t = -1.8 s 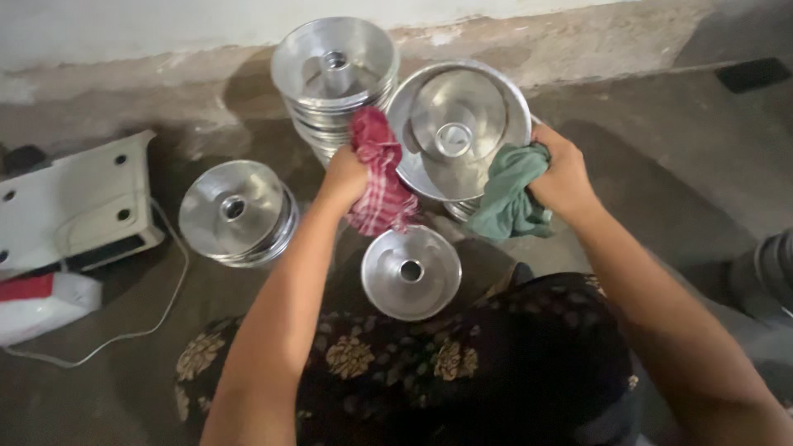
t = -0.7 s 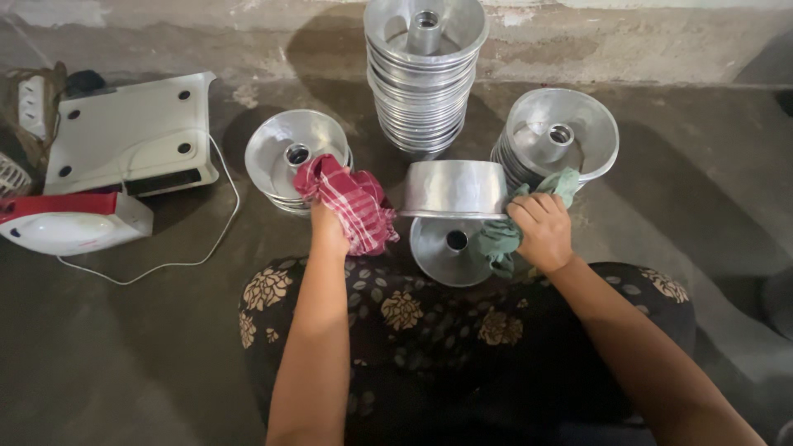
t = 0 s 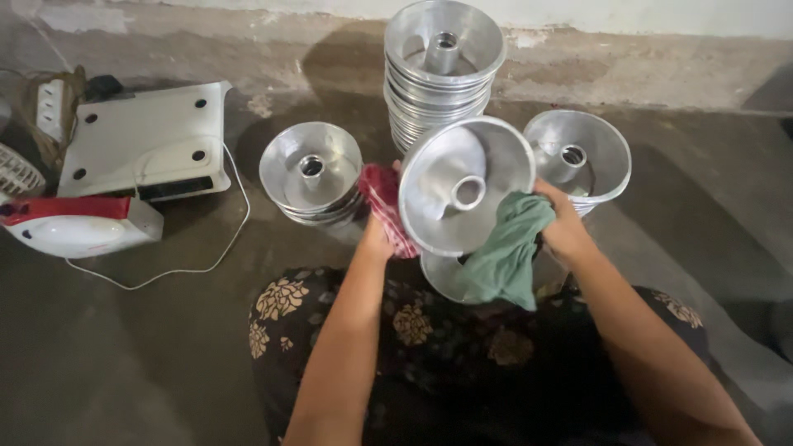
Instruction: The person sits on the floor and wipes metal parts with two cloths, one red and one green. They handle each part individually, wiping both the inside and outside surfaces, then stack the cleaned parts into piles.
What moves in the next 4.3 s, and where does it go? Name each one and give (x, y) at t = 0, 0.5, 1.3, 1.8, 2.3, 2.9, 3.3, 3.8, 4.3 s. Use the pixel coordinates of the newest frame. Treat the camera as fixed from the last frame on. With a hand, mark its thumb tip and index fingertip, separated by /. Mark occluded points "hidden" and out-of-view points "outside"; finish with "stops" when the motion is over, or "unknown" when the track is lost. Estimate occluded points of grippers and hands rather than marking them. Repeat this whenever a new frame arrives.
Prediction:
red checked cloth: (385, 208) (375, 220) (402, 228) (386, 223) (406, 217) (406, 216) (395, 226) (388, 223) (395, 225)
green cloth: (508, 251) (538, 189) (472, 232) (484, 183) (476, 184) (477, 172) (453, 185) (448, 180) (460, 185)
aluminium tube cake pan: (466, 187) (422, 164) (448, 214) (429, 186) (440, 207) (442, 210) (437, 215) (432, 209) (439, 214)
left hand: (394, 169)/(410, 162) (383, 153)/(396, 144) (407, 193)/(420, 187) (399, 187)/(412, 180) (409, 191)/(415, 184) (415, 199)/(419, 202) (398, 196)/(408, 191) (392, 202)/(403, 192) (409, 208)/(416, 204)
right hand: (525, 207)/(516, 191) (573, 162)/(587, 156) (454, 241)/(442, 220) (491, 165)/(483, 152) (429, 221)/(433, 217) (431, 226)/(438, 221) (436, 235)/(427, 220) (420, 220)/(419, 208) (428, 226)/(425, 215)

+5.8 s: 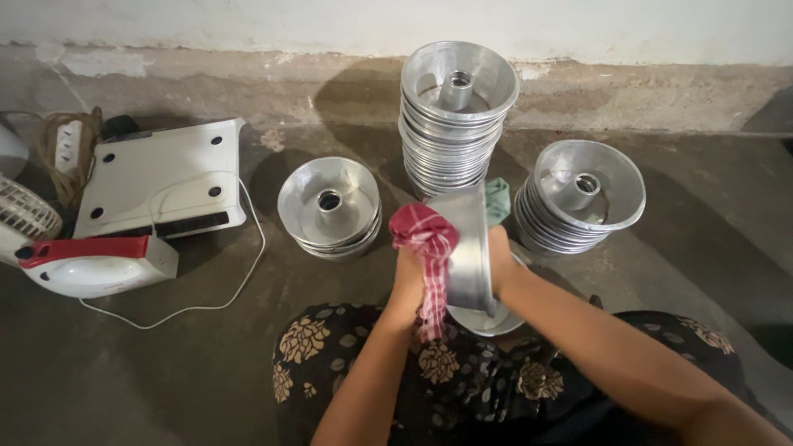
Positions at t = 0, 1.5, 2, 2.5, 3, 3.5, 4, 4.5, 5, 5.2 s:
red checked cloth: (428, 248) (436, 256) (420, 247) (389, 259) (440, 265) (427, 252) (416, 248) (403, 265) (434, 254) (418, 244)
green cloth: (497, 202) hidden (491, 192) (460, 217) (470, 211) (481, 206) (492, 201) (469, 225) (502, 180) (492, 205)
aluminium tube cake pan: (465, 248) (474, 235) (459, 239) (437, 246) (477, 244) (470, 237) (456, 234) (455, 238) (472, 231) (457, 232)
left hand: (435, 238)/(441, 240) (449, 258)/(444, 233) (416, 238)/(425, 228) (422, 237)/(419, 216) (453, 269)/(453, 251) (440, 258)/(441, 242) (431, 245)/(427, 229) (430, 255)/(422, 230) (444, 256)/(445, 242) (427, 235)/(429, 227)
right hand: (450, 232)/(438, 230) (442, 215)/(429, 214) (436, 234)/(431, 225) (438, 254)/(431, 246) (442, 238)/(431, 237) (439, 216)/(428, 213) (433, 237)/(431, 227) (444, 251)/(441, 243) (449, 230)/(440, 227) (434, 232)/(436, 224)

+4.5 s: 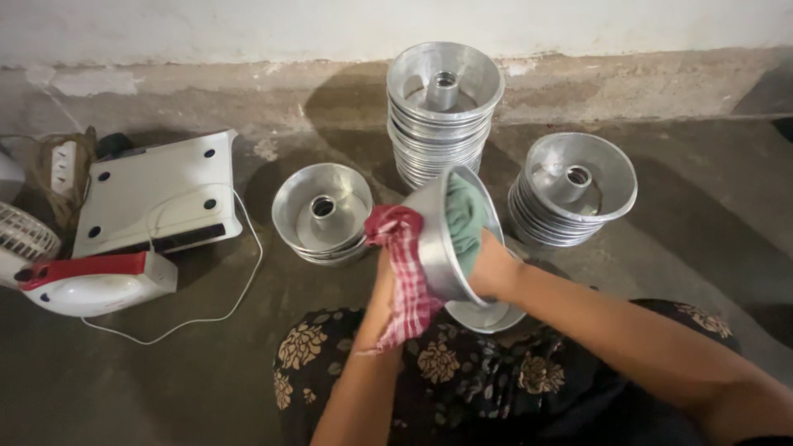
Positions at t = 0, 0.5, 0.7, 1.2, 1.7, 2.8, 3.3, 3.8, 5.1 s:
red checked cloth: (401, 266) (431, 254) (415, 244) (460, 250) (351, 273) (282, 287) (405, 230) (465, 191) (485, 203)
green cloth: (465, 223) (494, 176) (487, 201) (504, 192) (521, 183) (395, 207) (568, 207) (646, 235) (599, 236)
aluminium tube cake pan: (451, 237) (467, 229) (452, 231) (508, 249) (390, 200) (321, 203) stops
left hand: (428, 254)/(419, 230) (442, 255)/(442, 241) (424, 235)/(426, 227) (486, 307)/(495, 219) (368, 217)/(351, 181) (236, 281)/(241, 254) (392, 185)/(412, 176) (477, 156)/(466, 165) (497, 178)/(490, 168)
right hand: (441, 250)/(438, 242) (445, 229)/(436, 226) (430, 231)/(432, 223) (456, 230)/(442, 232) (612, 141)/(573, 128) (380, 181)/(380, 180) (604, 176)/(608, 160) (632, 193)/(624, 197) (594, 202)/(602, 197)

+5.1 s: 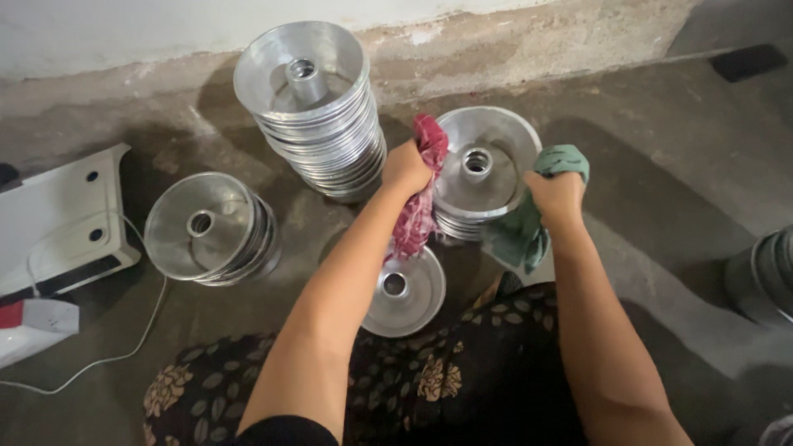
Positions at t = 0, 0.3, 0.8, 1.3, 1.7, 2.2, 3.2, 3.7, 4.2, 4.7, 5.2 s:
red checked cloth: (421, 186) (432, 174) (247, 234) (281, 263) (283, 262) (284, 262) (307, 258) (293, 262) (299, 261) (335, 246) (355, 255)
green cloth: (535, 208) (560, 204) (543, 175) (504, 205) (502, 213) (496, 214) (466, 241) (450, 171) (547, 109) (378, 190) (440, 294)
aluminium tube cake pan: (480, 162) (495, 153) (428, 181) (383, 221) (377, 231) (374, 233) (324, 218) (265, 220) (270, 223) (271, 288) (236, 304)
left hand: (429, 158)/(422, 147) (433, 147)/(428, 138) (208, 201)/(211, 174) (248, 227)/(270, 213) (232, 225)/(265, 213) (233, 222)/(263, 213) (288, 219)/(301, 209) (295, 208)/(304, 198) (308, 215)/(311, 205) (357, 241)/(352, 226) (377, 266)/(364, 241)
right hand: (527, 173)/(536, 167) (548, 174)/(555, 168) (502, 193)/(513, 183) (467, 227)/(476, 217) (463, 236)/(474, 221) (458, 238)/(468, 224) (458, 194)/(464, 173) (442, 182)/(490, 195) (584, 66)/(558, 93) (355, 252)/(372, 238) (359, 231)/(366, 223)

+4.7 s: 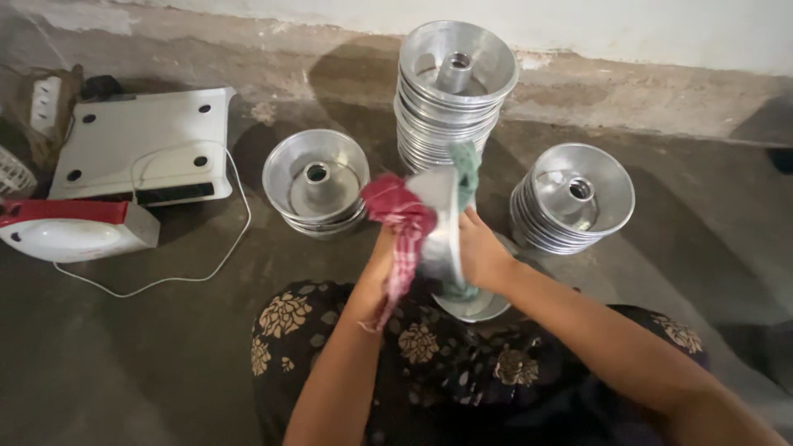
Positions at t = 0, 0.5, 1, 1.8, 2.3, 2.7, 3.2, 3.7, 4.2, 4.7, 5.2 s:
red checked cloth: (400, 229) (430, 239) (436, 244) (430, 242) (434, 248) (417, 241) (405, 234) (425, 250) (427, 248) (412, 238) (416, 236)
green cloth: (465, 186) (503, 293) (511, 298) (503, 313) (498, 322) (485, 275) (501, 168) (503, 311) (474, 325) (498, 162) (500, 285)
aluminium tube cake pan: (436, 230) (471, 233) (474, 242) (469, 231) (481, 244) (463, 238) (450, 231) (483, 231) (474, 241) (457, 231) (473, 225)
left hand: (423, 229)/(420, 215) (448, 254)/(441, 229) (453, 263)/(451, 237) (442, 247)/(444, 231) (444, 268)/(449, 237) (431, 248)/(425, 223) (431, 224)/(433, 213) (454, 271)/(445, 227) (440, 259)/(443, 242) (437, 240)/(428, 211) (442, 258)/(435, 229)
right hand: (430, 236)/(444, 229) (441, 218)/(444, 213) (450, 216)/(446, 209) (445, 237)/(444, 213) (450, 239)/(439, 217) (444, 242)/(443, 213) (456, 232)/(450, 211) (463, 216)/(450, 194) (449, 234)/(441, 209) (445, 235)/(446, 209) (473, 192)/(461, 190)

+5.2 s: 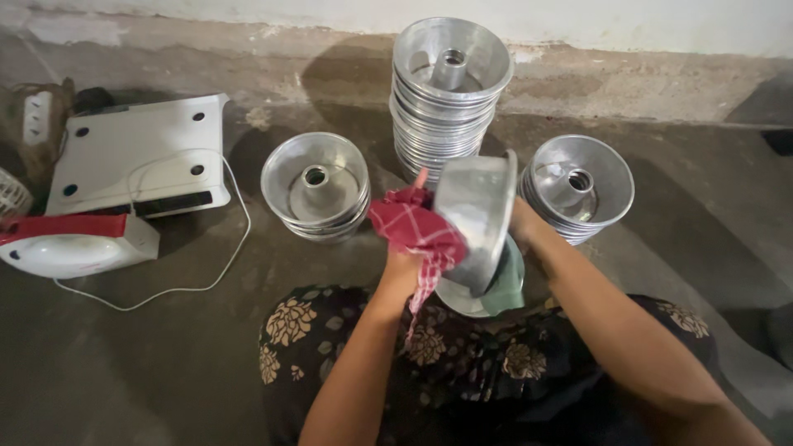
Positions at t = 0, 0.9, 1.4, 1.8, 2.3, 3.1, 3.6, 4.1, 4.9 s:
red checked cloth: (418, 235) (364, 236) (406, 235) (396, 233) (398, 235) (397, 238) (404, 230) (409, 217) (399, 233)
green cloth: (504, 280) (448, 283) (480, 296) (475, 268) (452, 302) (463, 264) (453, 274) stops
aluminium tube cake pan: (475, 222) (454, 246) (473, 216) (467, 217) (461, 234) (462, 222) (458, 227) (467, 206) (453, 232)
left hand: (445, 256)/(436, 227) (420, 217)/(414, 192) (436, 242)/(431, 217) (424, 235)/(423, 221) (424, 215)/(412, 180) (428, 233)/(428, 219) (432, 223)/(417, 186) (439, 229)/(437, 211) (423, 228)/(414, 203)
right hand: (473, 189)/(461, 187) (415, 323)/(417, 306) (435, 250)/(441, 239) (432, 306)/(441, 268) (419, 310)/(433, 281) (429, 287)/(439, 250) (424, 279)/(425, 249) (457, 221)/(441, 221) (424, 307)/(426, 259)

